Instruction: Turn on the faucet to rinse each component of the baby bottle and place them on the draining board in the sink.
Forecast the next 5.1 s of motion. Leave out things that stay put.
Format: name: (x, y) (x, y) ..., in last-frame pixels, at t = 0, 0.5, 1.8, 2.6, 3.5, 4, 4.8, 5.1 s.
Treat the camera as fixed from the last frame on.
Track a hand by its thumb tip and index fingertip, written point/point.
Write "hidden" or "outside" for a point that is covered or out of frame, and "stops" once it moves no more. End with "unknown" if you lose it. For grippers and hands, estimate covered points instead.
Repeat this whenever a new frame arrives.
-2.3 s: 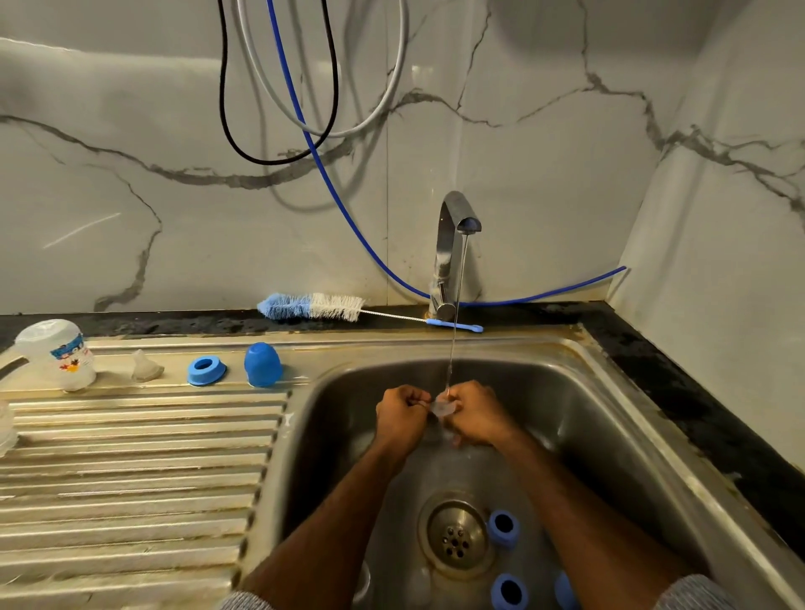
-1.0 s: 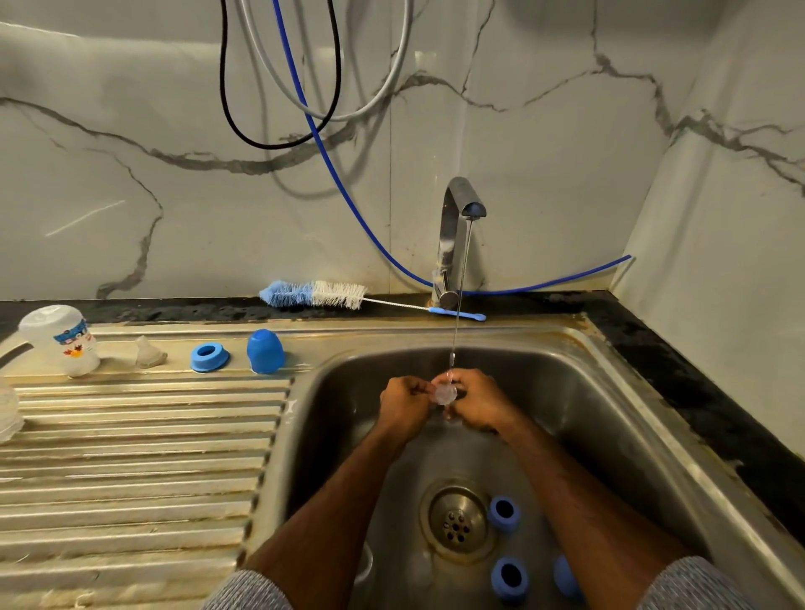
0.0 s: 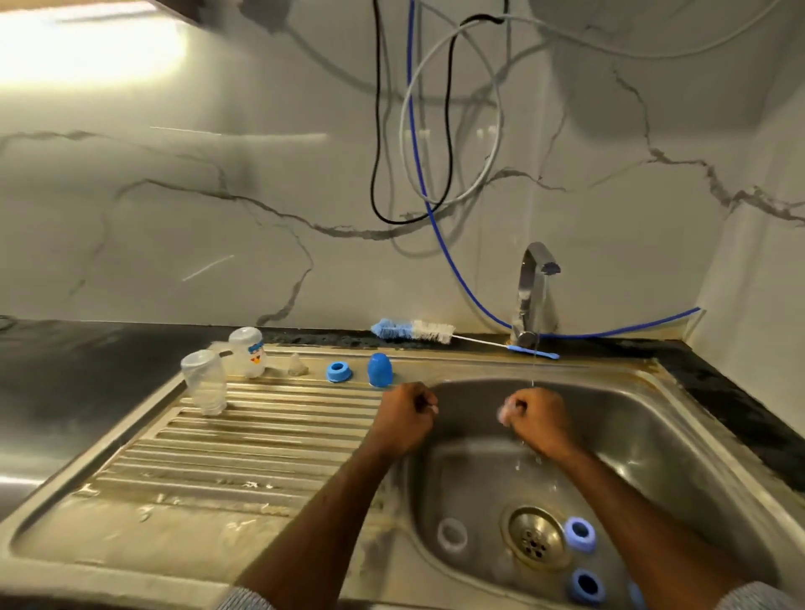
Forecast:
clear silicone bottle nipple: (506, 414) (325, 395) (268, 400) stops
periwinkle bottle collar ring: (580, 533) (580, 533) (580, 533) (517, 440) (522, 413) (531, 408) (531, 408) (532, 402)
left hand: (431, 408)/(438, 406) (262, 413)/(263, 413) (498, 419)/(498, 423) (506, 433)/(509, 420) (519, 410)/(529, 419) (536, 412)/(532, 397) (525, 397)/(539, 414) (536, 405)/(536, 393)
right hand: (500, 418)/(505, 420) (318, 398)/(320, 381) (553, 466)/(546, 457) (519, 447)/(522, 436) (528, 417)/(520, 404) (532, 389)/(536, 400) (527, 390)/(532, 386) (532, 385)/(542, 386)

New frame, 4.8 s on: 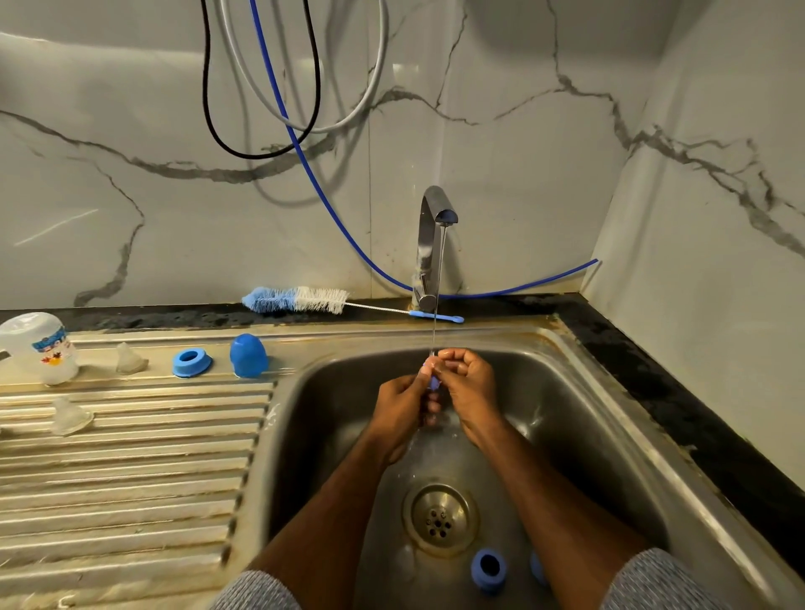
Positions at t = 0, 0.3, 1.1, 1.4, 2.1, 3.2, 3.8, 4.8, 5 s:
periwinkle bottle collar ring: (434, 381) (434, 374) (428, 363) (431, 374) (437, 374) (426, 369) (430, 384) stops
left hand: (425, 372)/(441, 388) (437, 380)/(438, 366) (408, 358)/(438, 367) (415, 369)/(444, 377) (428, 377)/(446, 376) (413, 383)/(431, 374) (430, 393)/(430, 376) (421, 416)/(421, 388) (421, 415)/(423, 389)
right hand: (428, 362)/(435, 357) (434, 357)/(444, 357) (438, 360)/(433, 346) (432, 369)/(421, 356) (435, 353)/(429, 356) (429, 366)/(427, 356) (436, 389)/(424, 380) (432, 396)/(426, 377) (433, 395)/(424, 372)

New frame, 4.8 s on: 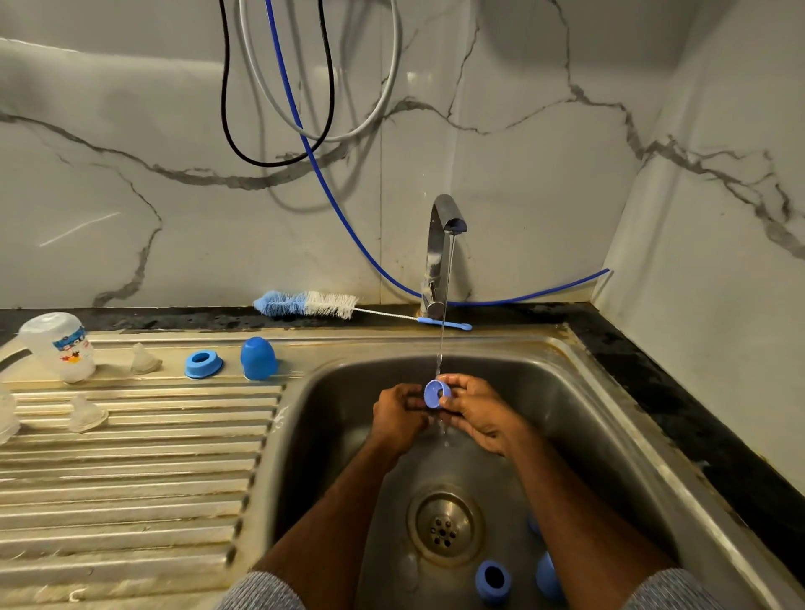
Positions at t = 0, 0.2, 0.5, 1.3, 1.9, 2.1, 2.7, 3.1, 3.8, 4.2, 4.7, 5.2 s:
periwinkle bottle collar ring: (436, 394) (435, 388) (428, 384) (426, 401) (438, 401) (433, 400) (381, 412) (219, 395) (189, 403) (172, 407) stops
periwinkle cylindrical bottle cap: (533, 523) (533, 523) (533, 523) (533, 523) (533, 523) (533, 523) (533, 523) (533, 523) (533, 523) (533, 523) (502, 484) (432, 399)
left hand: (428, 423)/(428, 395) (427, 422)/(430, 396) (414, 402)/(418, 383) (414, 400)/(418, 410) (412, 430)/(431, 424) (412, 423)/(434, 408) (300, 398)/(307, 381) (124, 430)/(124, 415) (182, 403)/(183, 399) (418, 414)/(422, 419) (434, 435)/(437, 433) (433, 423)/(427, 391)
right hand: (439, 404)/(433, 384) (440, 403)/(431, 379) (427, 395)/(418, 379) (434, 399)/(422, 405) (446, 415)/(437, 397) (435, 418)/(429, 396) (383, 422)/(373, 393) (204, 423)/(216, 362) (245, 409)/(247, 374) (501, 450)/(489, 442) (506, 483)/(496, 459) (438, 396)/(442, 380)

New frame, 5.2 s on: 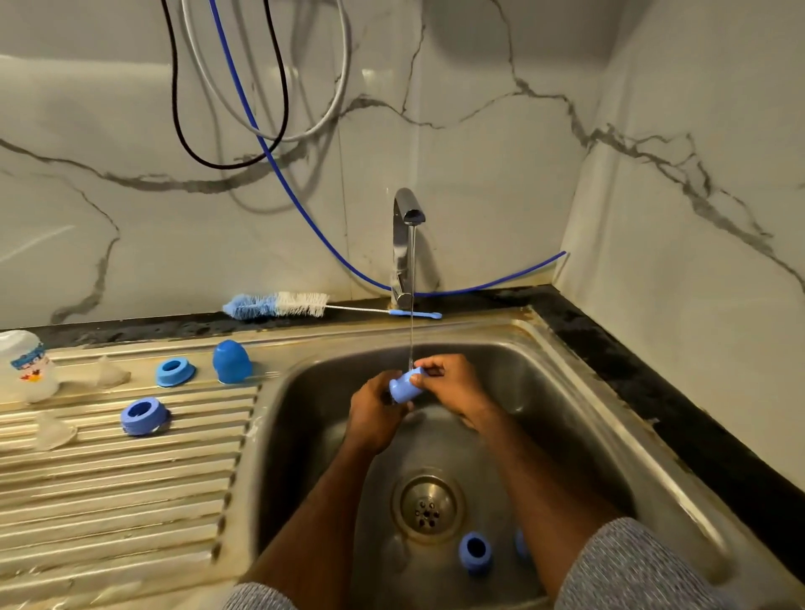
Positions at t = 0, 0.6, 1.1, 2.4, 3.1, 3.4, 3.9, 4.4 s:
periwinkle cylindrical bottle cap: (406, 386) (410, 374) (406, 368) (412, 361) (410, 353) (403, 370) (400, 416) (410, 396)
left hand: (410, 410)/(402, 379) (399, 371)/(419, 381) (412, 377)/(409, 357) (402, 351)/(419, 367) (418, 372)/(414, 359) (418, 376)/(403, 362) (371, 400)/(379, 395) (381, 403)/(389, 405)
right hand: (413, 384)/(416, 368) (406, 353)/(396, 351) (408, 343)/(396, 350) (421, 341)/(399, 340) (414, 339)/(417, 332) (415, 385)/(407, 364) (397, 427)/(395, 401) (399, 412)/(407, 390)

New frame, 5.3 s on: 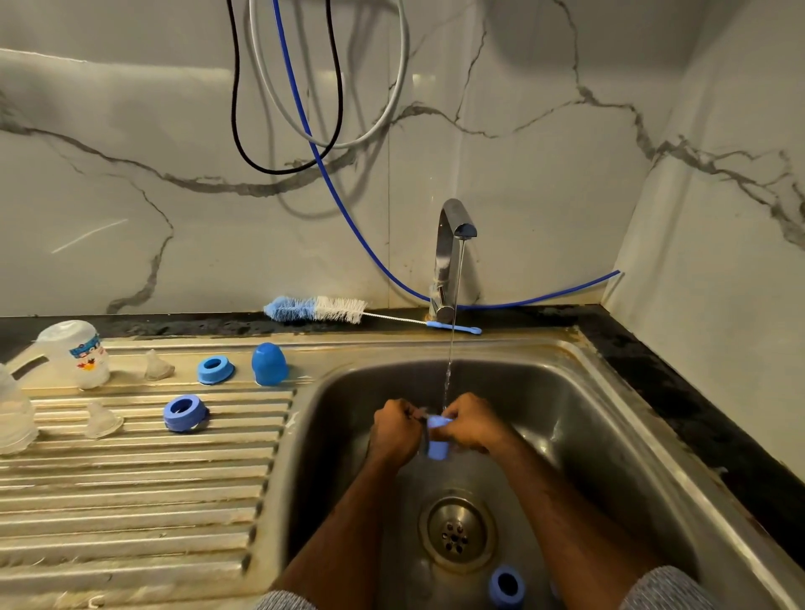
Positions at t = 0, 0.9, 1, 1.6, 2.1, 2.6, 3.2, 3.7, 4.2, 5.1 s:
periwinkle cylindrical bottle cap: (439, 436) (440, 420) (439, 413) (448, 421) (440, 398) (405, 404) (252, 380) (253, 391) stops
small clear baby bottle: hidden hidden hidden hidden (359, 561) (359, 561) (359, 561) (359, 561) (359, 561) (441, 394)
left hand: (412, 420)/(420, 420) (414, 421)/(420, 421) (413, 419)/(420, 421) (409, 420)/(419, 419) (399, 417)/(411, 412) (350, 405)/(355, 406) (200, 426)/(201, 428) (212, 437)/(212, 438) (322, 438)/(325, 443) (448, 413)/(430, 390)
right hand: (431, 432)/(442, 422) (422, 416)/(450, 406) (421, 413)/(448, 399) (438, 431)/(448, 412) (427, 407)/(447, 394) (406, 423)/(403, 384) (245, 389)/(249, 349) (266, 407)/(269, 358) (377, 581)/(353, 557) (459, 374)/(455, 383)

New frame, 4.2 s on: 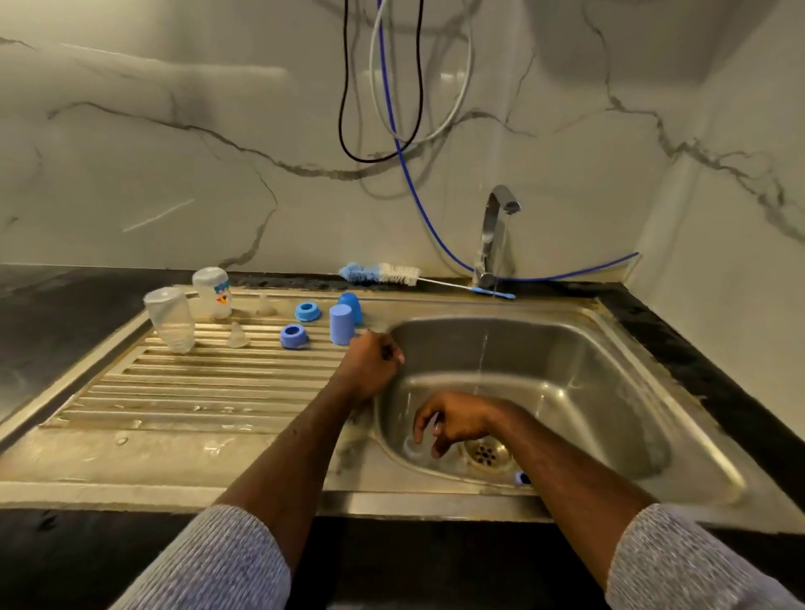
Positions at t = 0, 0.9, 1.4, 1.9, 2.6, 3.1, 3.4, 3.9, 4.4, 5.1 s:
small clear baby bottle: (415, 445) (480, 344) (484, 341) (488, 332) (479, 347) (475, 376) (483, 367) (481, 368) (472, 375) (479, 373)
left hand: (396, 356)/(398, 360) (486, 356)/(471, 339) (462, 327)/(491, 352) (479, 321)/(483, 327) (459, 349)/(461, 348) (459, 352)/(461, 355) (458, 352)/(459, 356) (470, 350)/(477, 355) (453, 354)/(457, 350) (457, 356)/(460, 357)
right hand: (433, 456)/(416, 440) (496, 327)/(492, 334) (466, 334)/(493, 315) (495, 308)/(489, 319) (472, 346)/(477, 329) (468, 359)/(478, 365) (473, 352)/(485, 354) (472, 343)/(479, 344) (466, 365)/(479, 359) (467, 367)/(484, 357)

